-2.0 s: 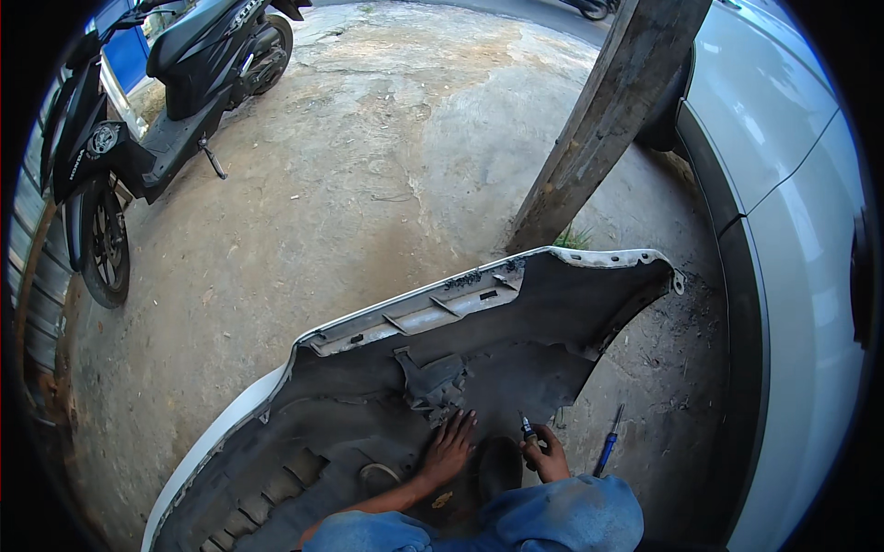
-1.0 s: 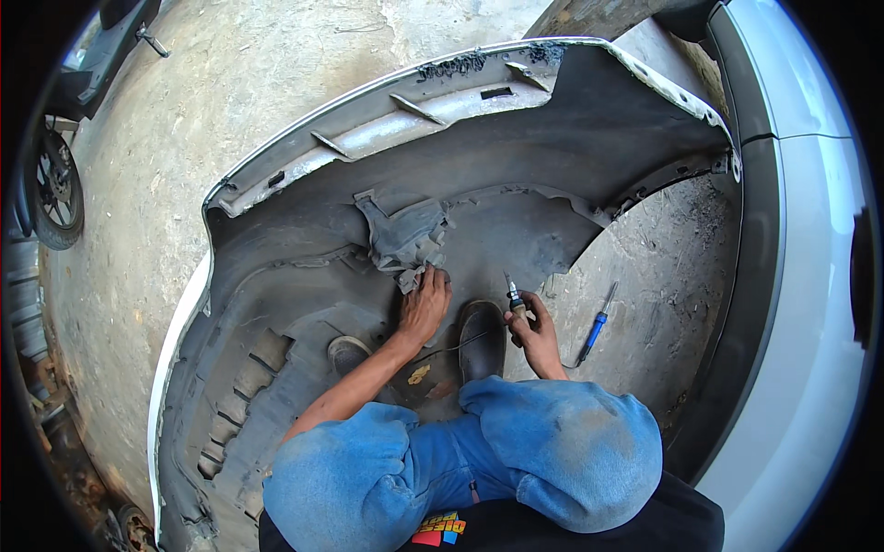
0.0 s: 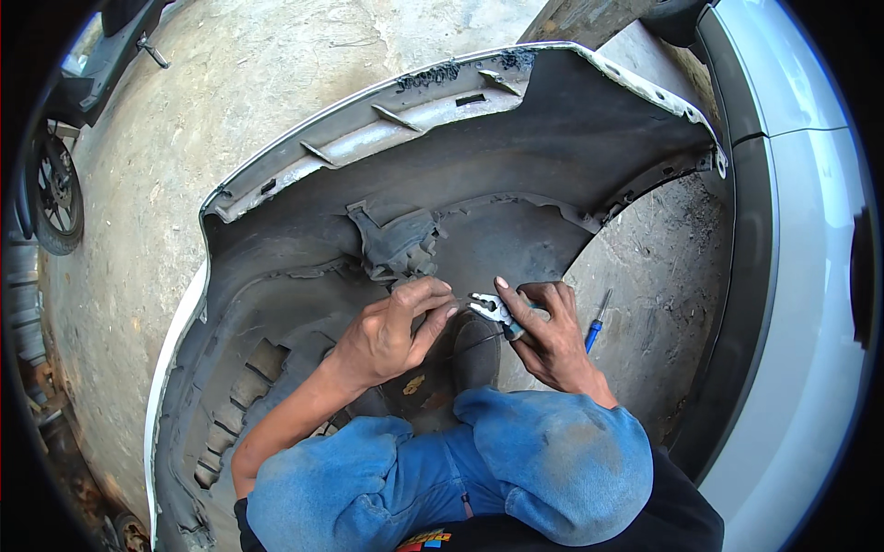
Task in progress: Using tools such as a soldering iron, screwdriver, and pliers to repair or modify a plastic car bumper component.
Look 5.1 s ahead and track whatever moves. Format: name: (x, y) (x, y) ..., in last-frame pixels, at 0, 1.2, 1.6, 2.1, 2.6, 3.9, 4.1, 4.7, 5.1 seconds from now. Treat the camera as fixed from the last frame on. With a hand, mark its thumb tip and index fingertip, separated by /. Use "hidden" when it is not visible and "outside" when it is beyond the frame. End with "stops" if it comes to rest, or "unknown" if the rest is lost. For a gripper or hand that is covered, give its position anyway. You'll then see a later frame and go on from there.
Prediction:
blue-handled pliers: (500, 315) (493, 307) (489, 310) (482, 305) (486, 304) (489, 289) (494, 284) (471, 289) (464, 286)
small thin metal wire: (460, 299) (453, 297) (450, 300) (446, 288) (439, 303) (422, 297) (424, 288) (402, 279) (403, 276)
left hand: (449, 314)/(433, 288) (447, 297)/(430, 278) (437, 300)/(448, 314) (436, 288)/(450, 307) (433, 303)/(432, 321) (411, 317)/(410, 304) (408, 306)/(408, 296) (403, 287)/(389, 284) (399, 284)/(387, 278)
right hand: (515, 339)/(495, 282) (502, 324)/(504, 289) (501, 319)/(498, 296) (487, 319)/(494, 293) (499, 312)/(499, 282) (519, 309)/(506, 262) (523, 304)/(513, 250) (449, 322)/(440, 247) (442, 319)/(432, 249)

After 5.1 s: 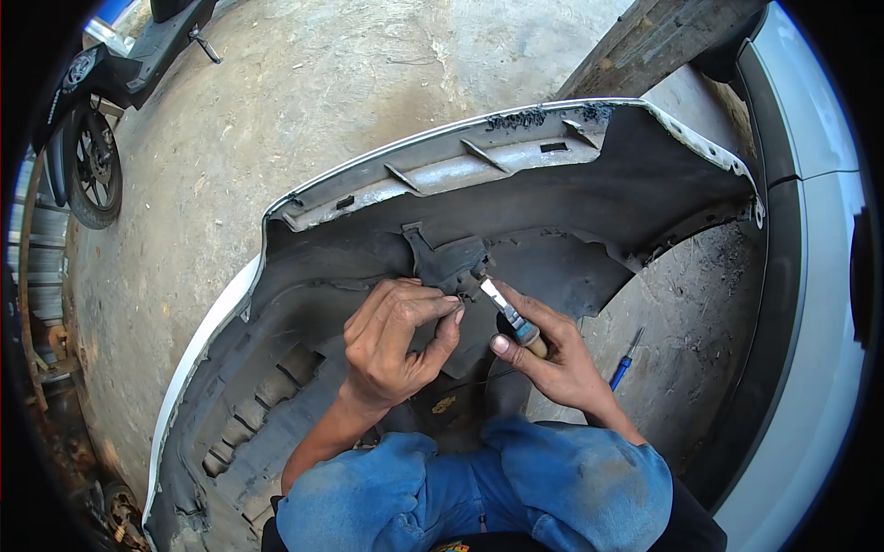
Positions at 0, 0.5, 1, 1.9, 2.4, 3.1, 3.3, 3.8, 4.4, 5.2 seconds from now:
blue-handled pliers: (512, 316) (529, 305) (518, 304) (522, 372) (522, 432) (522, 432) (522, 432) (522, 432) hidden hidden
small thin metal wire: (463, 302) (468, 145) hidden hidden hidden (464, 145) (463, 140) hidden hidden hidden
left hand: (457, 310)/(448, 304) (445, 159)/(443, 141) (451, 163)/(434, 149) (456, 162)/(437, 154) (458, 155)/(431, 147) (453, 159)/(426, 147) (455, 156)/(425, 143) (441, 155)/(426, 137) (448, 160)/(435, 142) (467, 150)/(445, 121)
right hand: (492, 346)/(489, 279) (506, 331)/(513, 282) (503, 330)/(510, 286) (536, 387)/(539, 376) (579, 201)/(563, 163) (491, 147)/(486, 112) (485, 133)/(483, 112) (486, 125)/(478, 115) (488, 131)/(489, 117) (494, 139)/(501, 128)

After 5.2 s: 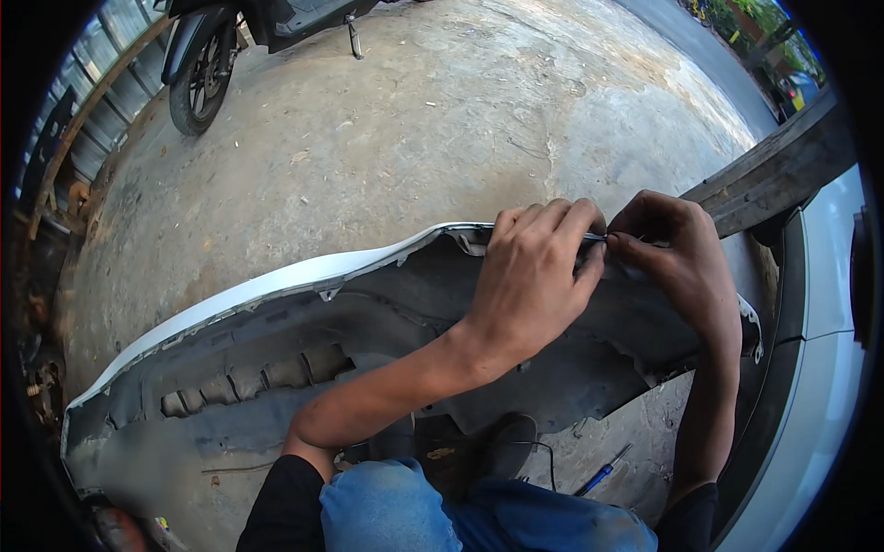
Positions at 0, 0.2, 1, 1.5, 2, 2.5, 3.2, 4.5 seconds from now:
small thin metal wire: hidden hidden hidden hidden hidden hidden (426, 267) (466, 256)
left hand: (595, 250)/(590, 225) (594, 255)/(592, 227) (453, 230)/(457, 210) (489, 256)/(473, 222) (489, 253)/(475, 225) (470, 258)/(462, 239) (410, 281)/(423, 261) (457, 263)/(449, 248)
right hand: (615, 250)/(617, 244) (617, 245)/(620, 233) (511, 232)/(512, 218) (512, 244)/(513, 222) (509, 241)/(508, 220) (494, 245)/(497, 223) (473, 293)/(462, 252) (480, 269)/(478, 250)

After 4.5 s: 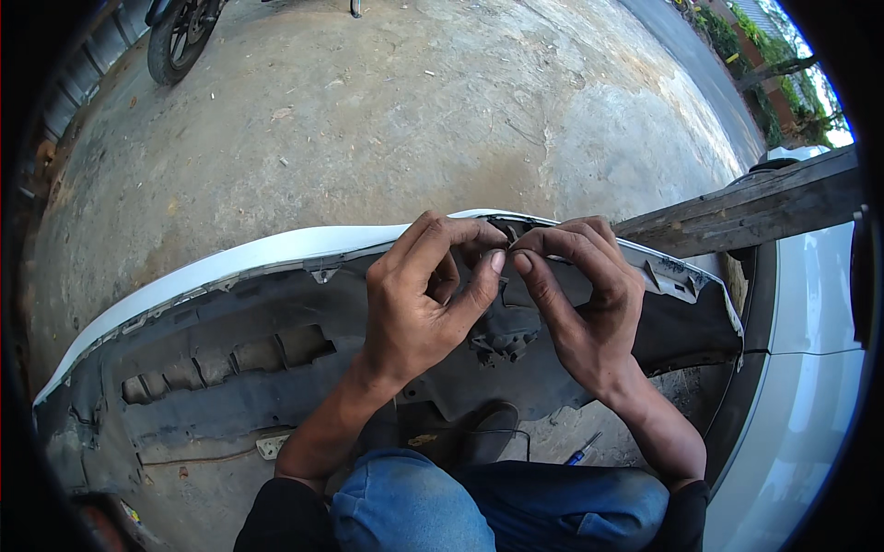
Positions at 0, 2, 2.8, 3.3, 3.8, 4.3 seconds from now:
small thin metal wire: (508, 250) (504, 241) (507, 250) (507, 246) (499, 237) (497, 232)
left hand: (496, 256)/(489, 238) (489, 251)/(483, 233) (484, 255)/(482, 238) (487, 247)/(482, 233) (486, 240)/(483, 231) (479, 238)/(481, 220)

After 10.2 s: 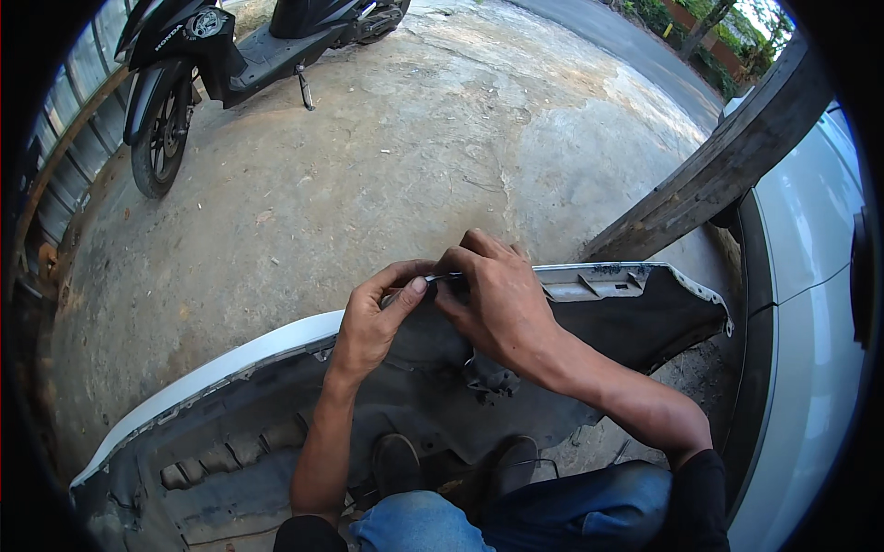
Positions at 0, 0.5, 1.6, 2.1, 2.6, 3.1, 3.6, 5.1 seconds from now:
right hand: (444, 292)/(452, 274) (447, 293)/(448, 271) (444, 293)/(447, 270) (446, 290)/(449, 270) (448, 292)/(449, 272) (451, 294)/(450, 268) (444, 294)/(448, 269) (697, 411)/(697, 404)

